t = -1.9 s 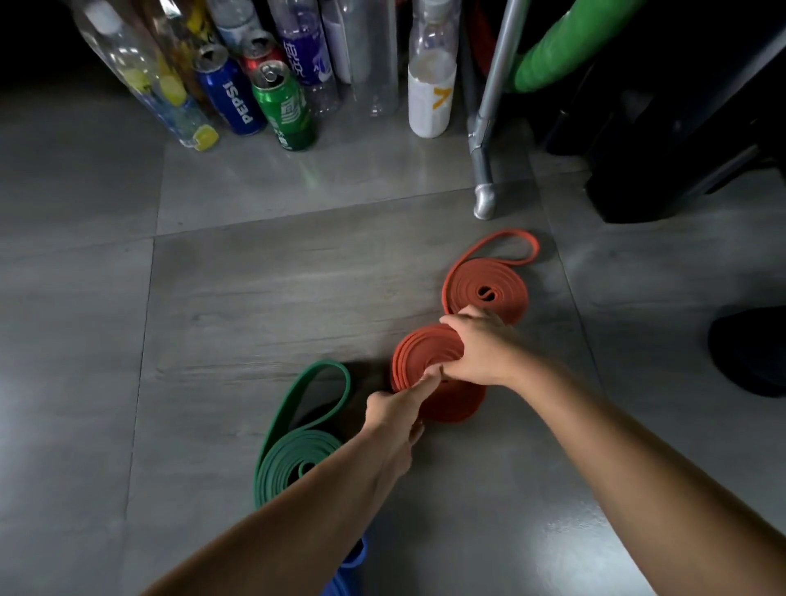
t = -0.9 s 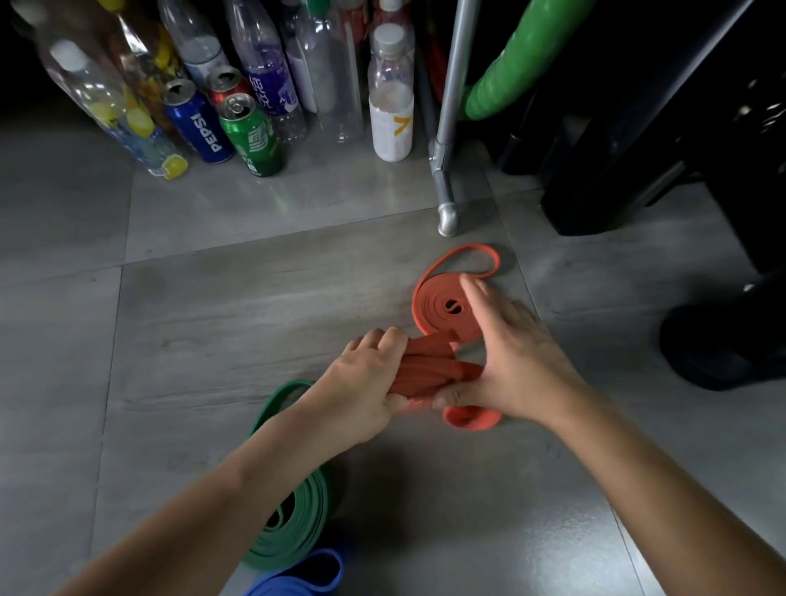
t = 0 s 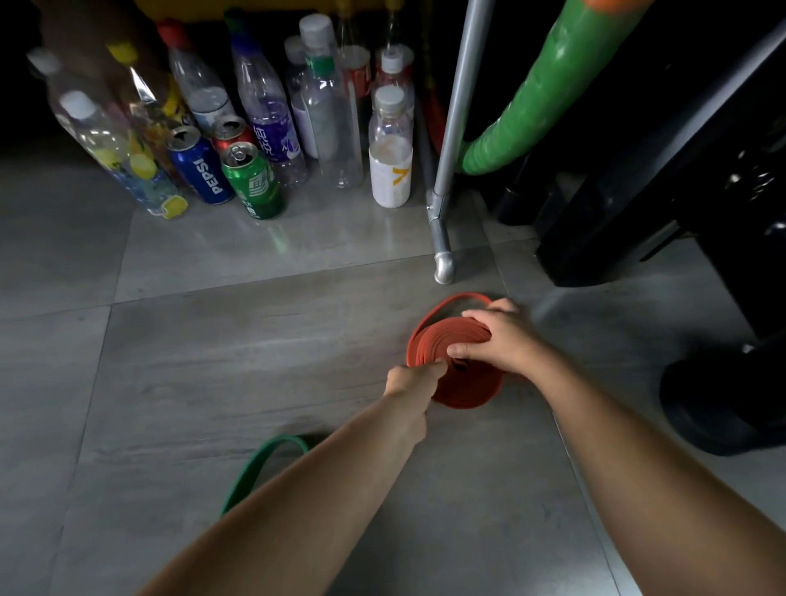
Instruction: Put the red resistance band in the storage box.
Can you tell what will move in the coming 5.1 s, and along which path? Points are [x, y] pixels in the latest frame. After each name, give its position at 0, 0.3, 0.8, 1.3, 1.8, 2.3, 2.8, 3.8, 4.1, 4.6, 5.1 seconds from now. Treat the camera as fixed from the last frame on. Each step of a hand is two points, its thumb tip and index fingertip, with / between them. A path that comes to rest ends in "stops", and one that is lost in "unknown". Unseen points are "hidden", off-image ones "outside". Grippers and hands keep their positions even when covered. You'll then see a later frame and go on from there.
red coiled resistance band: [457, 361] [459, 362] [446, 372] [449, 390] [425, 428] [377, 481] [378, 488] hidden hidden hidden hidden
red coiled resistance band: [445, 315] [445, 315] [442, 331] [435, 336] [420, 363] [390, 437] [388, 422] hidden hidden hidden hidden
left hand: [444, 355]/[426, 372] [458, 327]/[431, 358] [434, 319]/[419, 351] [462, 366]/[417, 359] [439, 413]/[404, 374] [394, 504]/[400, 421] [342, 421]/[371, 420] unknown
right hand: [441, 354]/[462, 314] [450, 340]/[488, 316] [439, 351]/[471, 346] [435, 364]/[464, 357] [438, 408]/[453, 386] [381, 536]/[386, 430] [380, 517]/[397, 428] unknown

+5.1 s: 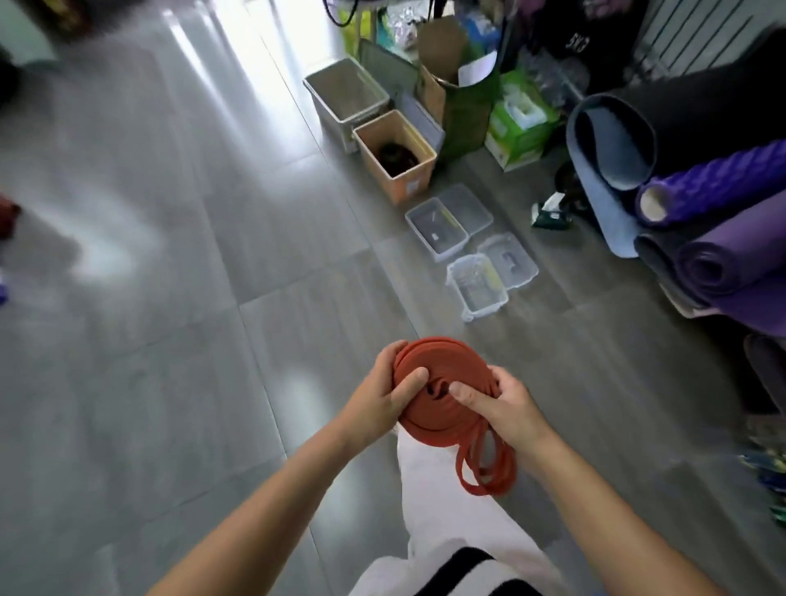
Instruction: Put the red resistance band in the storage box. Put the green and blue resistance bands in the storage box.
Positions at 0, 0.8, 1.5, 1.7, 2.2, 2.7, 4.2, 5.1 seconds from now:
red coiled resistance band: [442, 392] outside outside outside [331, 68] [349, 111] outside hidden
left hand: [429, 369]/[416, 345] outside/[237, 17] outside outside [336, 75]/[335, 81] [348, 113]/[349, 117] outside [334, 115]/[346, 120]
right hand: [448, 393]/[459, 372] [235, 21]/[261, 45] outside outside/[296, 7] [337, 80]/[338, 88] [353, 115]/[363, 126] outside/[258, 19] [247, 182]/[262, 210]

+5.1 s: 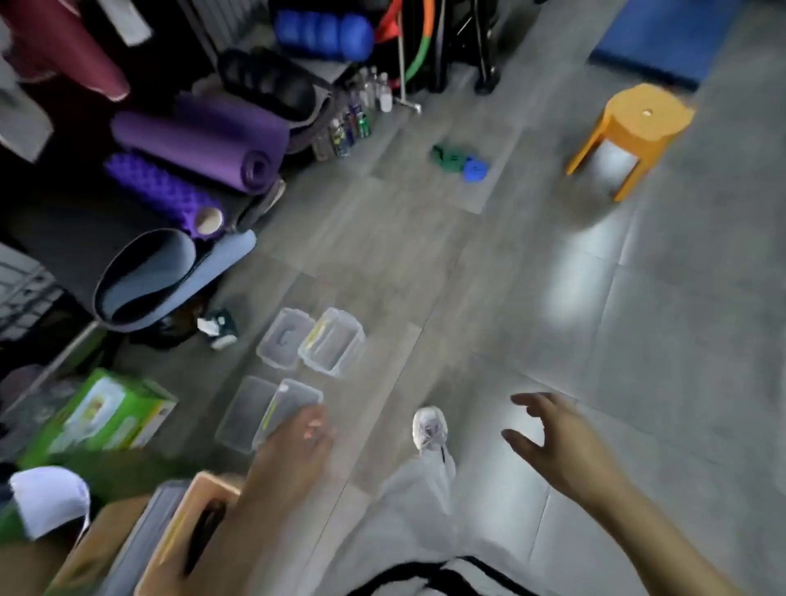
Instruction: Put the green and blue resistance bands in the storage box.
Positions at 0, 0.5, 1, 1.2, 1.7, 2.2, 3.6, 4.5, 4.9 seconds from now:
green coiled resistance band: [450, 160] [450, 160] [450, 160] [450, 160] [450, 160] [450, 160] [458, 144] [472, 19] [451, 67]
blue coiled resistance band: [474, 170] [474, 170] [474, 170] [474, 170] [474, 170] [474, 170] [473, 163] [507, 51] [529, 99]
left hand: [333, 431]/[331, 412] [502, 122]/[491, 115] [490, 47]/[473, 55] outside outside [467, 97]/[454, 105] [485, 158]/[461, 172] [515, 34]/[494, 72] [533, 74]/[524, 128]
right hand: [500, 433]/[508, 398] [598, 152]/[606, 136] outside [590, 1]/outside outside [466, 83]/[457, 87] [471, 141]/[450, 138] [492, 13]/[450, 21] [473, 62]/[425, 69]

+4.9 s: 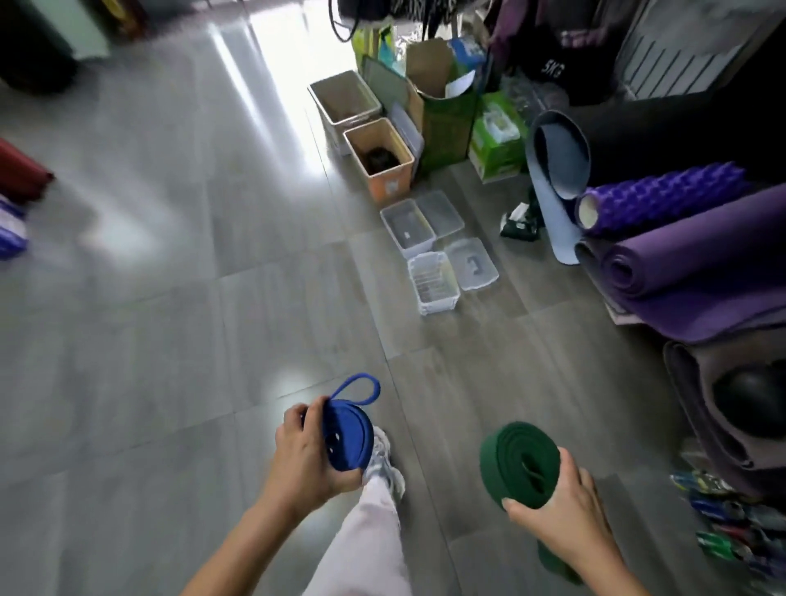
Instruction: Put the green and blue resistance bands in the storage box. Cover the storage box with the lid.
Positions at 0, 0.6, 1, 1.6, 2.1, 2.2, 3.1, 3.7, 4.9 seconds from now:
green coiled resistance band: [522, 466] [424, 212] [416, 184] [412, 232] [401, 227] [399, 228] [403, 226] stops
blue coiled resistance band: [345, 435] [334, 148] [350, 106] [383, 195] [376, 208] [375, 209] [372, 200] [404, 209] [423, 261]
left hand: [364, 471]/[327, 395] [344, 188]/[332, 150] [349, 138]/[347, 117] [378, 216]/[385, 196] [375, 226]/[381, 206] [374, 228]/[380, 207] [372, 222]/[377, 203] [399, 237]/[426, 222] [403, 273]/[420, 265]
right hand: [500, 497]/[558, 444] [403, 223]/[446, 213] [398, 184]/[437, 190] [400, 233]/[425, 234] [392, 229]/[408, 229] [389, 229]/[405, 231] [395, 231]/[420, 220] [410, 229]/[420, 237] [428, 288]/[442, 297]

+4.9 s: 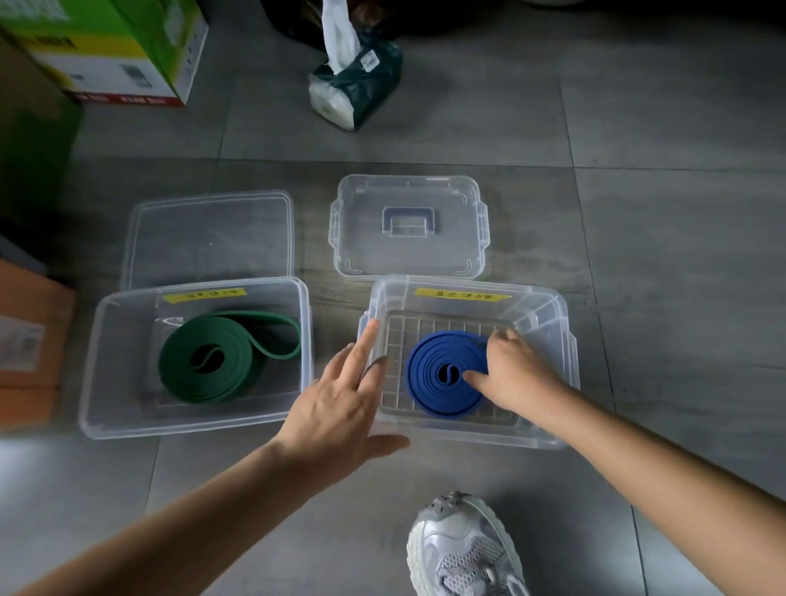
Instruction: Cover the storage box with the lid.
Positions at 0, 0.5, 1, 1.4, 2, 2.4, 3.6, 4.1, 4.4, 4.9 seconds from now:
blue coiled resistance band: [448, 372] [465, 317] stops
clear lid with handle: [409, 226] [409, 226] [420, 213] [445, 177] [468, 348] [472, 368] [494, 320] [506, 292] stops
flat clear lid: [210, 240] [210, 240] [210, 240] [210, 240] [210, 240] [210, 240] [210, 240] [210, 240] [217, 245] [159, 245]
clear storage box with latches: [469, 362] [469, 362] [469, 362] [469, 362] [469, 362] [469, 362] [494, 332] [491, 311] stops
left hand: [409, 452]/[382, 368] [356, 217]/[337, 230] [354, 244]/[357, 248] [388, 212]/[356, 159] [382, 278]/[349, 305] [385, 307]/[376, 298] [423, 288]/[399, 257] [139, 251]/[132, 250] [150, 271]/[129, 283] [117, 273]/[111, 280]
right hand: [460, 369]/[490, 340] [503, 238]/[497, 234] [500, 262]/[497, 241] [527, 193]/[563, 161] [552, 267]/[569, 287] [548, 319]/[557, 299] [567, 306]/[605, 281] [269, 243]/[288, 220] [282, 249]/[312, 236] [268, 265]/[289, 262]

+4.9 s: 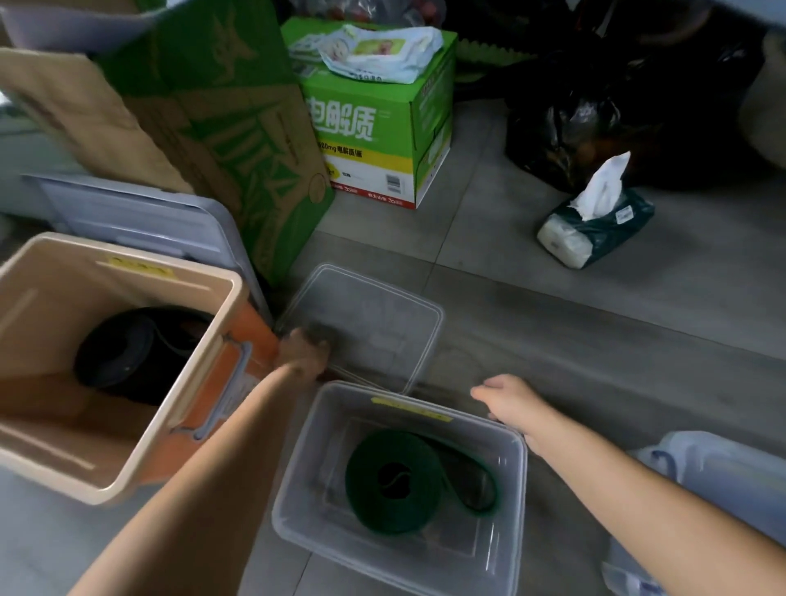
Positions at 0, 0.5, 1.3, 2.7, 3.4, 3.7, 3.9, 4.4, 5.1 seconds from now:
flat clear lid: [361, 327] [409, 320] [417, 292] [399, 488] [408, 484] [412, 474] stops
left hand: [323, 345]/[312, 346] [339, 342]/[338, 331] [342, 333]/[348, 290] [325, 423]/[325, 422] [307, 410]/[310, 437] [314, 401]/[317, 431] [320, 396]/[319, 417] [312, 483]/[295, 466] [324, 505]/[363, 414]
right hand: [470, 390]/[482, 387] [452, 373]/[468, 353] [490, 317]/[489, 315] [481, 465]/[504, 438] [501, 440]/[523, 474] [513, 403]/[515, 440] [501, 402]/[518, 419] [473, 536]/[504, 393] [502, 582]/[449, 415]

